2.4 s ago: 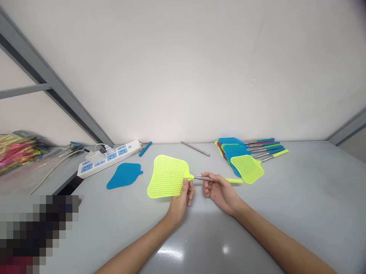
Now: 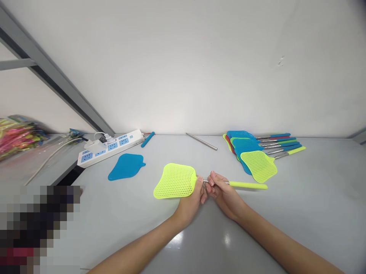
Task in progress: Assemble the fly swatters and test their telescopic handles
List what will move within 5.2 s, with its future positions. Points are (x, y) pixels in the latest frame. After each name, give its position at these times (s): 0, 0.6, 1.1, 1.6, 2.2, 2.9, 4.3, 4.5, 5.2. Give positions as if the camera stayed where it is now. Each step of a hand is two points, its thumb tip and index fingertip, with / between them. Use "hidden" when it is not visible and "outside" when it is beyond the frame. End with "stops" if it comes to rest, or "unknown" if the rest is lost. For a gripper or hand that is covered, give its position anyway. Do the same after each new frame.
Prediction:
lime-green telescopic fly swatter: (206, 181) (207, 179) (207, 177) (204, 178) (202, 180) (202, 181) (209, 164) (207, 165) (206, 161)
left hand: (202, 178)/(205, 196) (202, 177)/(199, 194) (200, 173)/(197, 191) (187, 171)/(198, 178) (200, 174)/(202, 190) (201, 175)/(201, 194) (206, 158)/(205, 175) (203, 159)/(204, 176) (195, 155)/(196, 172)
right hand: (215, 172)/(213, 186) (218, 169)/(218, 183) (220, 168)/(220, 182) (216, 171)/(214, 182) (214, 175)/(210, 186) (212, 176)/(205, 183) (213, 159)/(220, 167) (212, 159)/(219, 168) (216, 156)/(225, 165)

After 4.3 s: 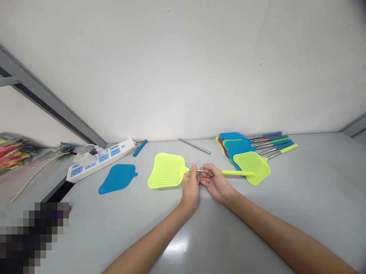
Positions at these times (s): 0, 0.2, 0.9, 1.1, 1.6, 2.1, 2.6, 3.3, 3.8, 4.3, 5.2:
lime-green telescopic fly swatter: (200, 171) (198, 172) (197, 168) (197, 168) (197, 167) (195, 168) stops
left hand: (197, 165)/(197, 182) (194, 166)/(196, 183) (186, 163)/(188, 180) (184, 163)/(187, 179) (185, 162)/(185, 179) (183, 162)/(183, 178) (178, 161)/(178, 177) (174, 161)/(174, 176) (183, 163)/(182, 179) (174, 164)/(183, 174) (182, 163)/(185, 172)
right hand: (204, 165)/(211, 173) (203, 166)/(211, 174) (207, 162)/(217, 171) (207, 162)/(217, 170) (211, 160)/(220, 169) (215, 159)/(222, 169) (217, 157)/(224, 169) (219, 157)/(225, 169) (225, 157)/(232, 171) (224, 157)/(230, 171) (222, 156)/(227, 170)

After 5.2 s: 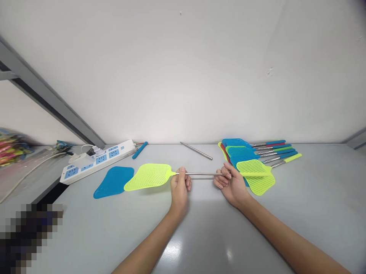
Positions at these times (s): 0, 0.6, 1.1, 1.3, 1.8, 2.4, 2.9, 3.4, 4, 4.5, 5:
lime-green telescopic fly swatter: (196, 174) (183, 177) (177, 185) (177, 184) (176, 187) (179, 183) (180, 183) (184, 182) (188, 180) (185, 184) (180, 198)
left hand: (185, 168)/(187, 179) (200, 174)/(197, 186) (205, 178)/(203, 202) (202, 177)/(204, 201) (202, 180)/(205, 200) (198, 178)/(196, 195) (198, 177)/(196, 194) (198, 175)/(195, 191) (199, 174)/(197, 190) (204, 177)/(206, 196) (218, 188)/(220, 202)
right hand: (226, 163)/(231, 179) (215, 170)/(211, 182) (208, 178)/(211, 196) (208, 179)/(210, 196) (206, 183)/(209, 197) (205, 180)/(212, 194) (207, 180)/(213, 192) (210, 178)/(216, 192) (216, 178)/(218, 193) (216, 179)/(215, 192) (217, 181)/(224, 206)

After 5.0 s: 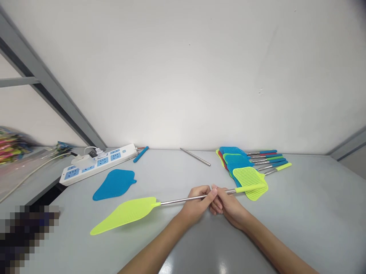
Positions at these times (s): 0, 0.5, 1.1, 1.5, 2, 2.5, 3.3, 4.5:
lime-green telescopic fly swatter: (180, 200) (182, 230) (186, 228) (185, 222) (186, 220) (170, 203) (160, 198) (162, 195)
left hand: (216, 191)/(218, 205) (216, 201)/(216, 214) (216, 198)/(211, 212) (212, 197)/(206, 209) (211, 196)/(204, 208) (204, 186)/(199, 201) (207, 190)/(206, 210) (204, 190)/(201, 206)
right hand: (215, 185)/(221, 209) (215, 189)/(223, 210) (216, 191)/(225, 201) (223, 182)/(232, 193) (231, 177)/(239, 185) (228, 177)/(235, 191) (214, 189)/(212, 211) (212, 189)/(206, 205)

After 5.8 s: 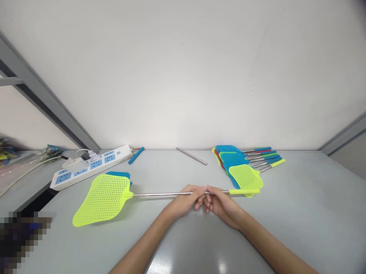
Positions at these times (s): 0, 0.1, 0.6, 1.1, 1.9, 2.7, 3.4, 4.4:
left hand: (205, 186)/(200, 204) (204, 186)/(200, 206) (204, 185)/(199, 206) (204, 184)/(200, 206) (204, 185)/(200, 205) (203, 184)/(202, 195) (204, 185)/(202, 203) (204, 183)/(205, 204)
right hand: (212, 185)/(211, 203) (212, 184)/(205, 203) (212, 184)/(202, 201) (211, 186)/(202, 199) (211, 185)/(201, 195) (212, 184)/(205, 183) (212, 184)/(208, 187) (211, 184)/(207, 188)

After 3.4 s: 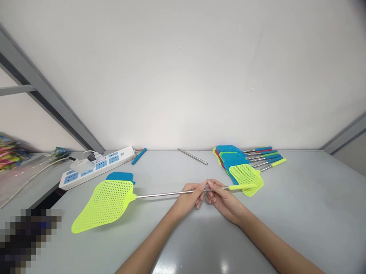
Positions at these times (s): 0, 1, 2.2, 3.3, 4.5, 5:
right hand: (212, 183)/(208, 186) (211, 183)/(207, 187) (213, 181)/(208, 189) (214, 180)/(209, 190) (213, 180)/(210, 189) (212, 182)/(213, 195)

